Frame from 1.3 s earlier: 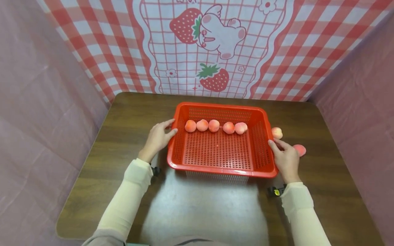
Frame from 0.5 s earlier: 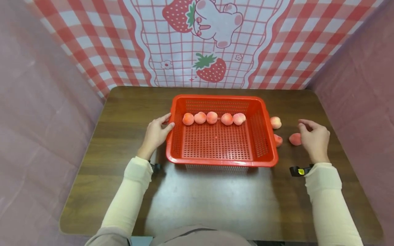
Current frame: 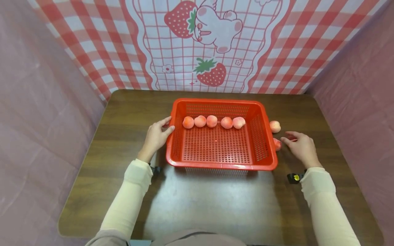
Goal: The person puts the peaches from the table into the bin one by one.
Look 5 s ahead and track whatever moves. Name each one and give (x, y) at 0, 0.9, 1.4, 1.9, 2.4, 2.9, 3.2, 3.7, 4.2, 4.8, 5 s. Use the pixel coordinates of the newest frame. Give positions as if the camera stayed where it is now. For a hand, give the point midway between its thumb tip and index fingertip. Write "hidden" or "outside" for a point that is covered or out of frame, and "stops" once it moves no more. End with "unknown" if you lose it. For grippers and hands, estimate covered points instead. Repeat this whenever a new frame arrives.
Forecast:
pink-red peach: (276, 144) (276, 144) (276, 144) (277, 143) (277, 143) (280, 139) (280, 139) (281, 134) (283, 125) (279, 117) (276, 115)
right hand: (286, 135) (277, 141) (276, 142) (276, 141) (277, 141) (281, 137) (282, 136) (285, 130) (285, 122) (282, 113) (279, 112)

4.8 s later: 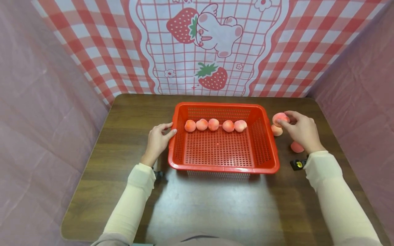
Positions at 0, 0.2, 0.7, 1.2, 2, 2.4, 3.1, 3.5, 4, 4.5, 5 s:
pink-red peach: (281, 120) (278, 118) (271, 114) (263, 112) (240, 116) (230, 120) (216, 125) (208, 129) (200, 134) (198, 138) (197, 140)
right hand: (283, 117) (280, 115) (273, 112) (266, 110) (242, 113) (231, 116) (218, 122) (209, 127) (201, 132) (198, 136) (200, 140)

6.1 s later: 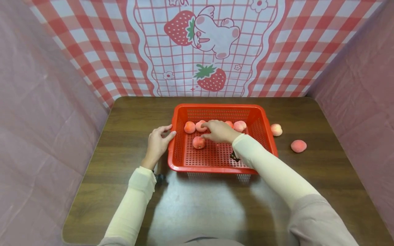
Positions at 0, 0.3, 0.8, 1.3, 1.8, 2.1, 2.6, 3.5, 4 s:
right hand: (205, 132) (209, 126) (219, 118) (230, 111) (242, 104) (248, 101) (263, 95) (282, 98) (282, 110)

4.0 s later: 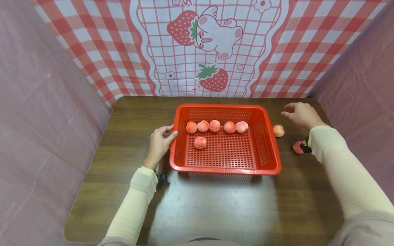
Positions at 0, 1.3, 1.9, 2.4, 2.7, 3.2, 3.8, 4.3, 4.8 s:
pale yellow-pink peach: (278, 131) (277, 131) (278, 130) (278, 130) (278, 130) (278, 130) (280, 129) (283, 123) (285, 115)
right hand: (284, 111) (278, 126) (277, 126) (277, 126) (276, 127) (276, 127) (279, 126) (283, 119) (286, 111)

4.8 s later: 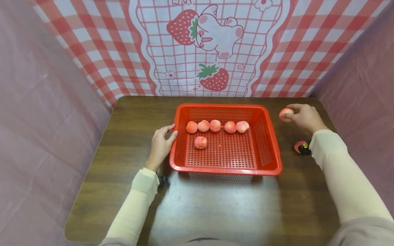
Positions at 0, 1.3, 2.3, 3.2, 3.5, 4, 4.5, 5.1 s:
pale yellow-pink peach: (286, 115) (279, 106) (270, 108) (257, 115) (252, 117) (247, 121) (243, 125) (239, 130)
right hand: (287, 111) (280, 102) (270, 104) (257, 111) (252, 114) (247, 118) (242, 122) (238, 128)

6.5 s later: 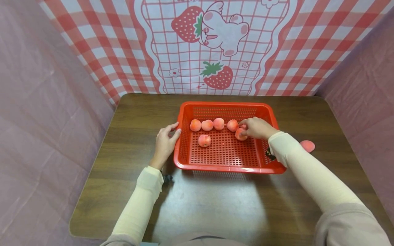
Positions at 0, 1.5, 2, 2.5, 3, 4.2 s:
right hand: (242, 129) (264, 110) (275, 107) (288, 112) (306, 124) (310, 143)

